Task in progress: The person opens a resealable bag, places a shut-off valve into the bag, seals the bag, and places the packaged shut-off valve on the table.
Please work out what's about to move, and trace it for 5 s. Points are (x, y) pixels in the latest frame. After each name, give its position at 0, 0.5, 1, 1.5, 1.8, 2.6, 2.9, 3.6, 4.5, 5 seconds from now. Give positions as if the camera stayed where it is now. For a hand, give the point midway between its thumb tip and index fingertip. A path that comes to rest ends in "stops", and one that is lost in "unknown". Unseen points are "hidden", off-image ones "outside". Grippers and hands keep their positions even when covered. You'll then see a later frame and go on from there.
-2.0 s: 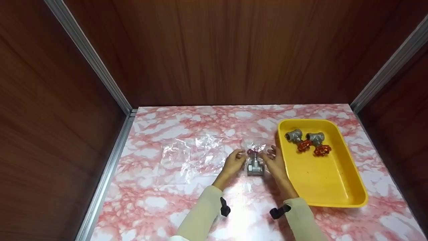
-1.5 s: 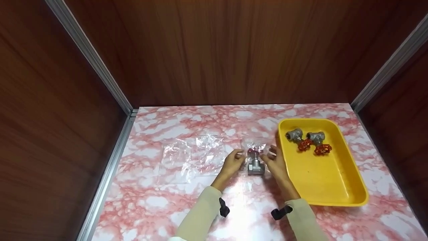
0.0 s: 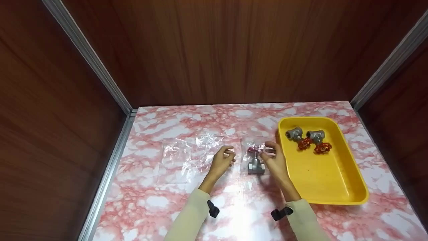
left hand: (237, 148) (229, 148) (218, 147) (206, 147) (202, 148) (198, 151) (199, 151) (201, 152) (202, 151) (204, 149)
right hand: (267, 147) (260, 149) (249, 154) (240, 154) (238, 153) (231, 151) (229, 152) (229, 153) (233, 152) (234, 150)

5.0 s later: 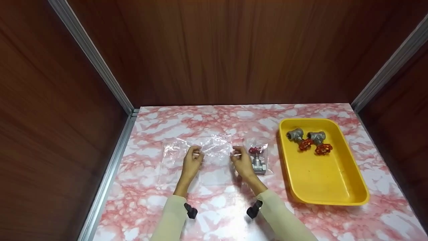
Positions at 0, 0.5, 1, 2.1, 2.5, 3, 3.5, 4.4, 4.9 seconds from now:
clear resealable plastic bag: (217, 160) (220, 158) (224, 156) (228, 155) (228, 156) (229, 156) (230, 156) (231, 148) (230, 147)
left hand: (206, 149) (211, 147) (215, 145) (220, 143) (220, 142) (218, 140) (227, 141) (233, 138) (234, 140)
right hand: (235, 150) (238, 150) (241, 147) (247, 142) (249, 143) (249, 142) (247, 143) (236, 149) (237, 152)

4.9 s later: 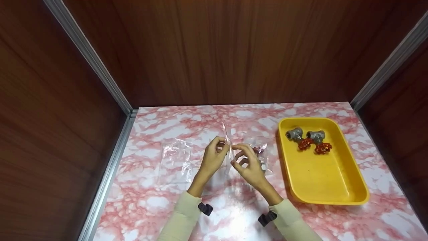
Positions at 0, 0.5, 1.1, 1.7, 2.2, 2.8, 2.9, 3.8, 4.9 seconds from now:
clear resealable plastic bag: (229, 147) (232, 148) (233, 149) (234, 151) (235, 152) (235, 155) (235, 156) (235, 160) (234, 160)
left hand: (233, 141) (235, 142) (237, 147) (239, 149) (237, 150) (229, 151) (227, 151) (223, 150) (233, 155)
right hand: (236, 152) (239, 147) (237, 147) (237, 149) (240, 150) (247, 150) (248, 149) (253, 151) (252, 152)

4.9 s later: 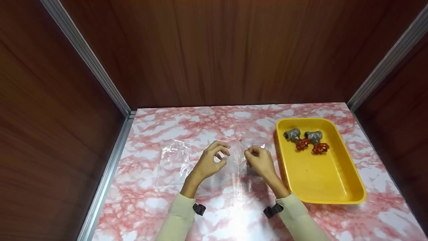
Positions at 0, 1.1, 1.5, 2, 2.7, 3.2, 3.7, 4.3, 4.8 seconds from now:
right hand: (250, 153) (254, 145) (261, 141) (271, 136) (286, 131) (292, 130) (298, 132) stops

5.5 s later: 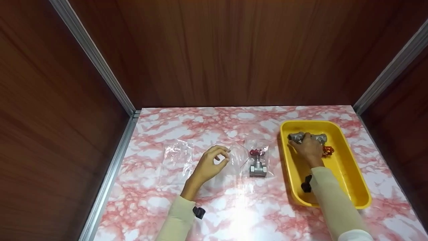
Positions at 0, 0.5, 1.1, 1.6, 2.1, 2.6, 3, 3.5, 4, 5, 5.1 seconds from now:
metal shut-off valve with red handwheel: (300, 141) (299, 140) (299, 142) (298, 143) (299, 143) (299, 143) (298, 143) (296, 143) (292, 143) (279, 143) (278, 143)
right hand: (301, 138) (301, 137) (301, 138) (300, 139) (301, 139) (301, 139) (299, 139) (298, 140) (294, 140) (281, 141) (280, 141)

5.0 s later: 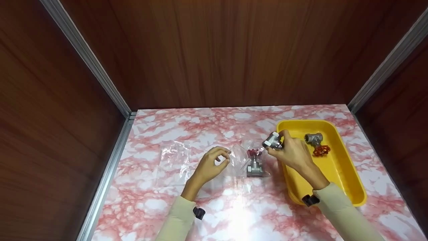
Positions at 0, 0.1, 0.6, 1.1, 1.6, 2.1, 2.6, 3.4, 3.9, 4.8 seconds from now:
clear resealable plastic bag: (231, 163) (231, 163) (231, 163) (232, 163) (232, 163) (232, 164) (232, 166) (233, 171) (233, 172) (233, 174)
metal shut-off valve with red handwheel: (276, 143) (274, 143) (268, 144) (262, 146) (255, 151) (248, 155) (246, 159) (243, 164) (242, 167) (241, 169)
left hand: (233, 158) (233, 159) (233, 158) (233, 157) (234, 158) (234, 158) (236, 159) (240, 162) (240, 163) (239, 166)
right hand: (278, 141) (276, 141) (269, 143) (264, 145) (257, 149) (250, 155) (247, 158) (246, 164) (246, 166) (243, 168)

